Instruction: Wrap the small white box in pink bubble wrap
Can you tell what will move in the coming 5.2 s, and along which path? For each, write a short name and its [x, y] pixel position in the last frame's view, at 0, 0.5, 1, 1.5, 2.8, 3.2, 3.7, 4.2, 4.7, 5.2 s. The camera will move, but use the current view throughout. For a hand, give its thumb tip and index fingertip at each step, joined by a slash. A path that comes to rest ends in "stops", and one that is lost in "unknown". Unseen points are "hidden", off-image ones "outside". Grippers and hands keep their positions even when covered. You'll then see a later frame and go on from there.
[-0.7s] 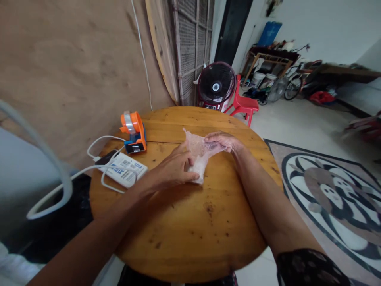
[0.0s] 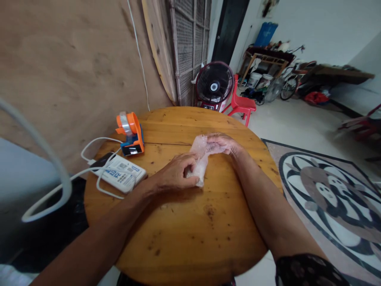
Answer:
left hand: [195, 179]/[191, 175] [196, 179]/[191, 173] [196, 179]/[191, 173] [197, 179]/[191, 174] [195, 179]/[189, 174] [195, 180]/[190, 174] [195, 180]/[189, 173] [195, 180]/[190, 173] [194, 178]/[190, 174] [196, 179]/[199, 166]
right hand: [204, 141]/[205, 141] [202, 139]/[204, 141] [206, 129]/[205, 140] [228, 134]/[224, 132] [211, 142]/[209, 143] [210, 144]/[203, 149] [204, 141]/[204, 143] [203, 144]/[202, 144] [199, 144]/[199, 140] [198, 143]/[196, 140]

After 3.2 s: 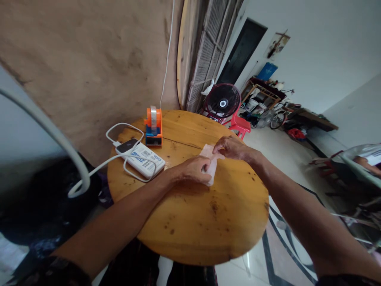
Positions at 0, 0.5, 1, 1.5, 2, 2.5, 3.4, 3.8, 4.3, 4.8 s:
pink bubble wrap: [210, 160] [210, 161] [211, 161] [211, 162] [210, 161] [209, 156] [209, 169] [206, 171] stops
left hand: [209, 178]/[205, 172] [209, 178]/[205, 171] [208, 178]/[205, 172] [207, 177]/[205, 172] [209, 177]/[212, 167] [209, 175]/[210, 170] [208, 173]/[203, 168] [209, 170]/[207, 154] [204, 171]/[206, 167] [197, 172]/[206, 167]
right hand: [221, 151]/[214, 154] [214, 148]/[213, 149] [213, 150]/[212, 150] [210, 150]/[211, 146] [209, 149]/[208, 146] [211, 143]/[209, 143] [216, 161]/[210, 161] [214, 170]/[208, 171] [211, 177]/[204, 177] [205, 180]/[199, 178]

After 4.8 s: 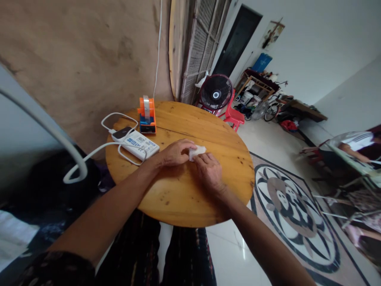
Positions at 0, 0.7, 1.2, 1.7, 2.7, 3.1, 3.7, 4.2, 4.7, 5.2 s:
left hand: [189, 155]/[197, 150] [194, 155]/[196, 150] [193, 154]/[197, 149] [192, 154]/[197, 149] [200, 158]/[202, 149] [199, 155]/[201, 148] [198, 153]/[199, 152] [198, 155]/[199, 154] [200, 155]/[199, 155] [200, 158]/[199, 157]
right hand: [196, 161]/[191, 160] [213, 153]/[212, 150] [200, 157]/[199, 146] [197, 157]/[199, 147] [213, 146]/[203, 152] [199, 156]/[197, 148] [199, 155]/[195, 147] [203, 153]/[200, 147] [201, 155]/[202, 146] [207, 149]/[204, 149]

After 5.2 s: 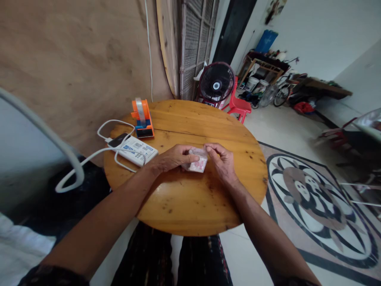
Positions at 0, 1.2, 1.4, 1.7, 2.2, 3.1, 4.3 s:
left hand: [201, 159]/[201, 158] [201, 160]/[201, 159] [201, 160]/[201, 158] [201, 159]/[202, 158] [201, 160]/[202, 158] [199, 157]/[201, 156] [196, 149]/[198, 151]
right hand: [208, 148]/[205, 148] [206, 154]/[205, 148] [211, 148]/[209, 149] [207, 158]/[207, 147] [209, 152]/[208, 153] [203, 159]/[200, 158] [201, 166]/[204, 146]

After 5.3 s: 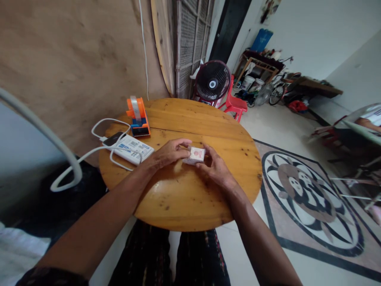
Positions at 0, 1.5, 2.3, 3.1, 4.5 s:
left hand: [190, 154]/[192, 144] [188, 163]/[194, 145] [188, 162]/[193, 144] [191, 163]/[196, 146] [191, 165]/[195, 143]

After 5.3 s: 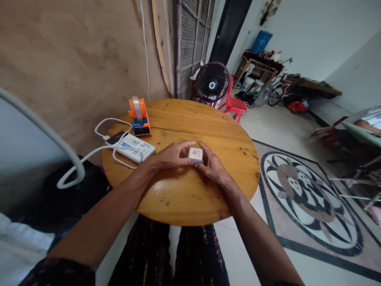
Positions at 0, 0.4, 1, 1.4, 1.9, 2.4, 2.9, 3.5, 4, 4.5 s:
pink bubble wrap: [196, 156] [196, 156] [194, 156] [197, 156] [195, 156] [193, 157] [194, 157] [195, 148] stops
small white box: [196, 155] [196, 156] [194, 155] [197, 155] [195, 155] [194, 157] [195, 157] [196, 147] stops
left hand: [192, 162]/[196, 144] [191, 162]/[197, 145] [195, 161]/[197, 154] [192, 161]/[195, 147] [193, 162]/[197, 144] [181, 158]/[189, 143] [183, 162]/[192, 155] [184, 150]/[189, 140] [185, 151]/[188, 145] [183, 149]/[188, 141]

